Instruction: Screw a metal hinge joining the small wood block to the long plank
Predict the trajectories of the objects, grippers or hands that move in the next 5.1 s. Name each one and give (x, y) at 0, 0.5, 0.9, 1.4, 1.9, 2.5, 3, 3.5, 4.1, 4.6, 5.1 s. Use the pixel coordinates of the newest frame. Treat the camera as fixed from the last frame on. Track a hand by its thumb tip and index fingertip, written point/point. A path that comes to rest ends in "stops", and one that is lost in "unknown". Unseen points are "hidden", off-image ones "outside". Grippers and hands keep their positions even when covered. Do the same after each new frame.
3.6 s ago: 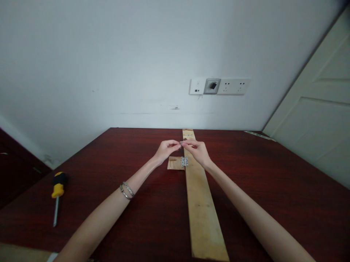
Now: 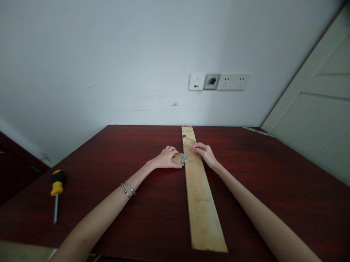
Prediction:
yellow and black screwdriver: (57, 188) (57, 188) (57, 188) (57, 188) (57, 188) (57, 188) hidden hidden (173, 131) (189, 129) (205, 132)
left hand: (182, 169)/(180, 155) (181, 170)/(180, 155) (181, 170)/(180, 153) (172, 145)/(171, 139) (96, 141)/(99, 141) (62, 176)/(47, 181) unknown
right hand: (194, 149)/(192, 150) (195, 149)/(192, 149) (195, 149)/(192, 149) (194, 146)/(192, 147) (186, 148)/(184, 149) (179, 152)/(178, 153) (182, 152)/(181, 153) (186, 146)/(184, 148) (181, 126)/(182, 125) (185, 125)/(188, 123) (201, 126)/(202, 125)

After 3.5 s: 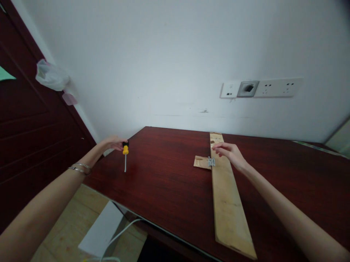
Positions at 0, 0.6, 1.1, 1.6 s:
yellow and black screwdriver: hidden (203, 133) (219, 132) (237, 136)
right hand: (215, 148)/(213, 150) (213, 129)/(213, 129) (215, 128)/(219, 128) (233, 130)/(234, 131)

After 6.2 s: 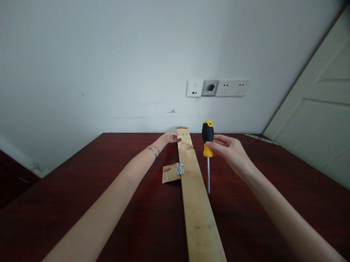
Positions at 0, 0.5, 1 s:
yellow and black screwdriver: (208, 150) (206, 146) (199, 134)
right hand: (205, 143)/(205, 139) (204, 140)/(205, 136) (197, 128)/(200, 123)

